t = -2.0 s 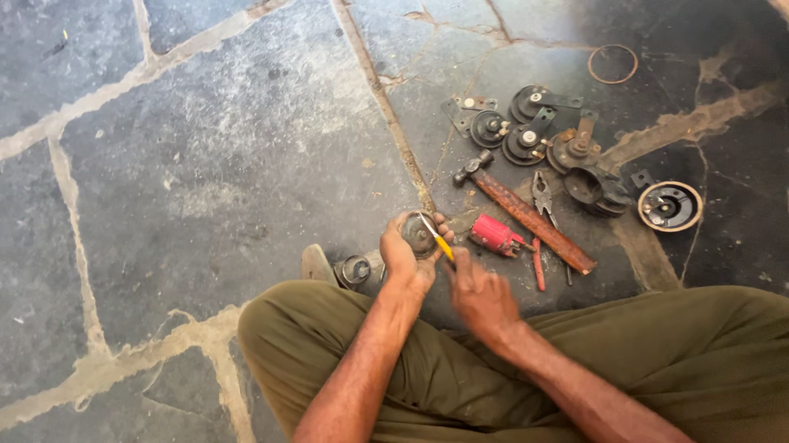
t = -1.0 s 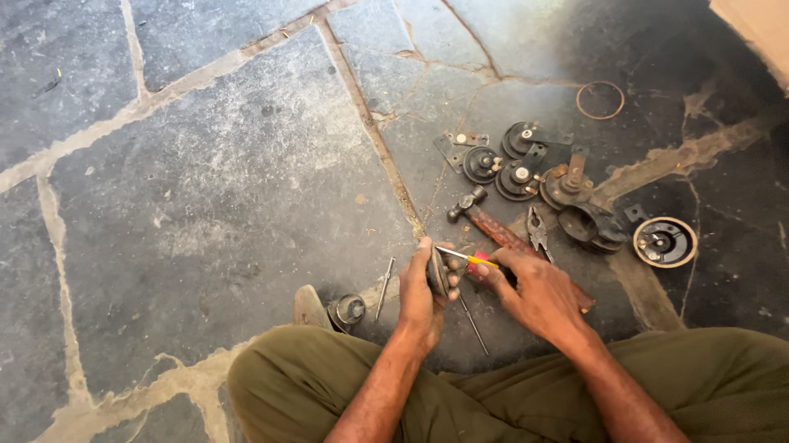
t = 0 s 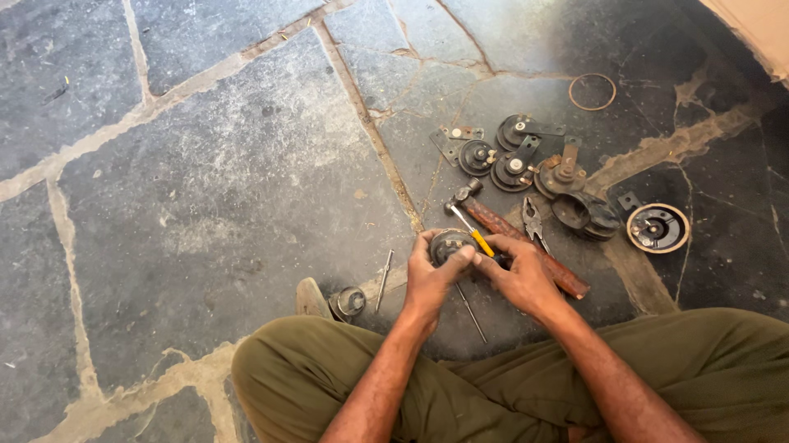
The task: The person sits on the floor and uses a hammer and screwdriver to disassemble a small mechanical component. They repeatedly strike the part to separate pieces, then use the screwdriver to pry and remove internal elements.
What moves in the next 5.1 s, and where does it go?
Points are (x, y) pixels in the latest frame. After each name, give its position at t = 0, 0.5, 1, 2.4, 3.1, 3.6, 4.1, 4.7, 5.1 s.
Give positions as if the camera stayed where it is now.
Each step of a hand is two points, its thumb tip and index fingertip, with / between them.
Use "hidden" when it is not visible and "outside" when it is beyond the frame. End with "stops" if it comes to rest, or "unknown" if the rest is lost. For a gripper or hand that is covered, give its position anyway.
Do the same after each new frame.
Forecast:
small round black horn body: (451, 249) (421, 246) (440, 265) (441, 267) (440, 267) (446, 268) (447, 276) stops
yellow and black screwdriver: (485, 245) (472, 275) (486, 285) stops
wooden-handled ball-peen hammer: (515, 240) (515, 240) (515, 240) (515, 240) (515, 240) (515, 240) (508, 236) (554, 230) (543, 295)
thin dark metal chisel rod: (471, 313) (471, 313) (471, 313) hidden hidden hidden (463, 241) (464, 253) (466, 252)
left hand: (465, 248)/(449, 232) (436, 255)/(408, 228) (444, 274)/(434, 256) (442, 277)/(438, 258) (441, 277)/(443, 247) (451, 264)/(454, 249) (444, 262)/(445, 248) stops
right hand: (474, 259)/(475, 248) (486, 294)/(477, 263) (479, 311)/(474, 299) (501, 283)/(489, 271) (493, 271)/(483, 263) (476, 255)/(477, 252) (521, 251)/(517, 226) (549, 259)/(543, 239) (551, 334)/(562, 268)

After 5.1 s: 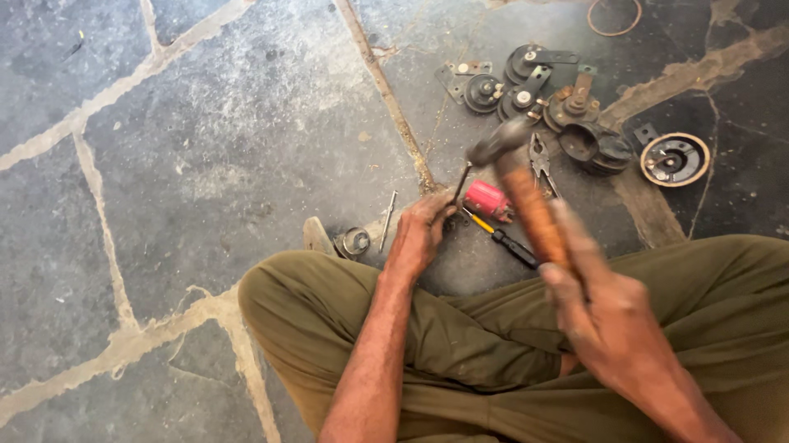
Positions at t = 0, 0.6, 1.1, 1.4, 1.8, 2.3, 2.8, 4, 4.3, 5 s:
small round black horn body: (449, 218) (449, 216) (454, 219) (456, 220) (455, 222) (451, 220) (450, 222) (455, 180) (446, 170) (429, 167)
yellow and black screwdriver: (498, 235) (498, 235) (498, 235) (498, 235) (498, 235) (498, 235) (498, 235) (498, 235) (485, 249) (475, 232)
wooden-handled ball-peen hammer: (533, 215) (570, 196) (509, 238) (548, 217) (564, 206) (505, 165) stops
thin dark metal chisel rod: (462, 183) (464, 191) (459, 195) (468, 188) (468, 194) (472, 187) (456, 204) hidden hidden hidden
left hand: (448, 208)/(452, 193) (452, 209)/(455, 196) (453, 210)/(455, 196) (455, 211)/(455, 199) (453, 213)/(455, 202) (466, 239)/(448, 195) (461, 231)/(451, 194) (469, 191)/(453, 175) (455, 179)/(442, 154) (402, 142)/(442, 147)
right hand: (548, 266)/(565, 199) (563, 257)/(584, 185) (523, 284)/(531, 223) (555, 270)/(576, 204) (561, 264)/(579, 203) (510, 186)/(525, 166) (486, 212)/(474, 177) (510, 244)/(507, 233) (513, 251)/(508, 243) (494, 190)/(497, 185)

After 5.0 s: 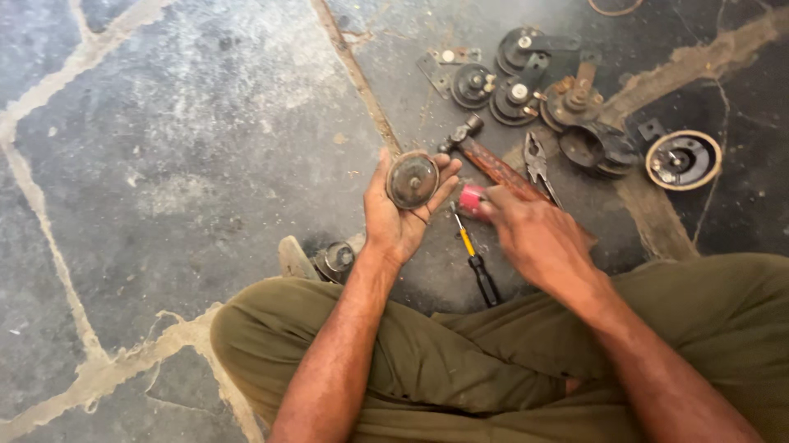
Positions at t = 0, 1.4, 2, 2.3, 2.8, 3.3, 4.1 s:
small round black horn body: (413, 180) (425, 197) (435, 188) (429, 193) (428, 185) (461, 196) (445, 191)
thin dark metal chisel rod: hidden (449, 198) (458, 177) (462, 185) (472, 180) (496, 221) (489, 174)
left hand: (378, 152)/(426, 156) (398, 177)/(430, 173) (419, 159)/(452, 168) (415, 159)/(448, 176) (404, 156)/(429, 149) (494, 195)/(468, 173) (429, 170)/(434, 162)
right hand: (490, 208)/(493, 197) (460, 217)/(453, 203) (480, 201)/(468, 175) (491, 202)/(473, 187) (490, 193)/(495, 180) (490, 196)/(480, 197) (496, 193)/(492, 163)

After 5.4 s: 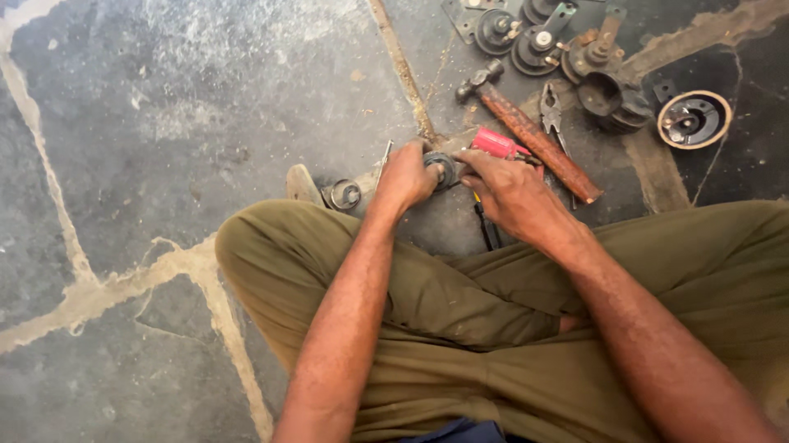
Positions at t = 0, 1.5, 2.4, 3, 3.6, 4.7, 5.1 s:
small round black horn body: (440, 170) (445, 163) (444, 161) (444, 153) (447, 154) (450, 149) (415, 144)
wooden-handled ball-peen hammer: (530, 135) (522, 133) (527, 187) (492, 205) (524, 189) (521, 132) (521, 132)
thin dark metal chisel rod: (470, 164) (450, 161) (456, 162) (456, 159) (456, 156) (468, 153) (473, 151)
left hand: (441, 167)/(428, 149) (461, 186)/(455, 178) (459, 176)/(454, 171) (460, 175)/(457, 169) (464, 174)/(459, 166) (455, 149)/(441, 148) (394, 125)/(412, 135)
right hand: (468, 180)/(462, 154) (524, 144)/(544, 120) (529, 233)/(565, 159) (496, 239)/(507, 170) (520, 220)/(541, 174) (496, 185)/(501, 187) (523, 174)/(519, 170)

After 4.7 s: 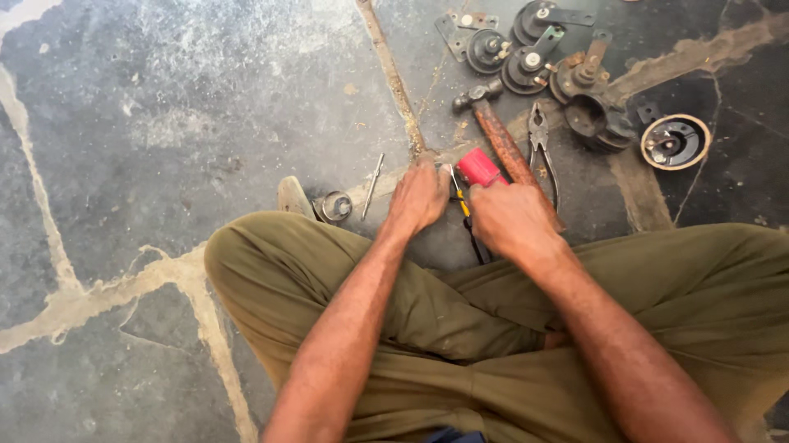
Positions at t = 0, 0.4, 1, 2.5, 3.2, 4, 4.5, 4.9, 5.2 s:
small round black horn body: (440, 170) (407, 163) (452, 171) (403, 128) (421, 150) (449, 124) (448, 104) stops
thin dark metal chisel rod: (458, 173) (463, 172) (486, 162) (482, 197) (474, 183) hidden hidden hidden hidden
left hand: (445, 169)/(432, 168) (387, 144)/(404, 154) (455, 161)/(458, 145) (391, 134)/(417, 119) (376, 120)/(435, 131) (402, 95)/(465, 112) (477, 121)/(424, 54) (471, 120)/(432, 55) (472, 119)/(431, 50)
right hand: (485, 205)/(490, 207) (511, 195)/(507, 191) (475, 193)/(475, 181) (477, 204)/(490, 197) (484, 192)/(491, 186) (460, 220)/(456, 191) (440, 236)/(442, 201) (442, 218)/(453, 181) (444, 234)/(449, 195)

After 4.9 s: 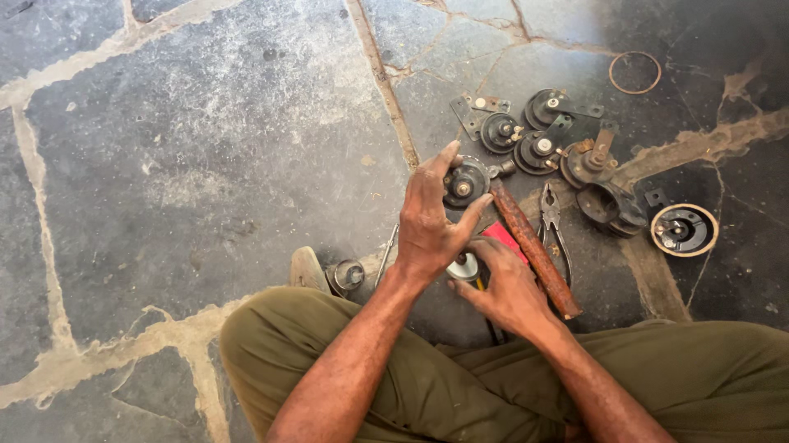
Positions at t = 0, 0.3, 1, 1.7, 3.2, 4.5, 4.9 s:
small round black horn body: (464, 185) (466, 185) (469, 194) (476, 201) (438, 211) (460, 227) (457, 240)
yellow and black screwdriver: (483, 295) hidden hidden hidden (504, 292) (496, 293) (496, 293)
silver diaphragm disc: (462, 266) (456, 277) (451, 289) (447, 287) (458, 290) stops
red cylindrical part: (502, 240) (502, 240) (502, 240) (502, 240) (502, 240) (524, 223) (519, 223)
left hand: (487, 201)/(452, 145) (488, 200)/(453, 143) (431, 163)/(482, 186) (447, 164)/(491, 188) (445, 222)/(450, 195) (452, 236)/(464, 213) (435, 257)/(458, 227)
right hand: (454, 286)/(464, 249) (455, 299)/(460, 261) (450, 308)/(446, 266) (448, 286)/(449, 262) (510, 311)/(524, 289) (531, 267)/(530, 263) (532, 273)/(532, 264)

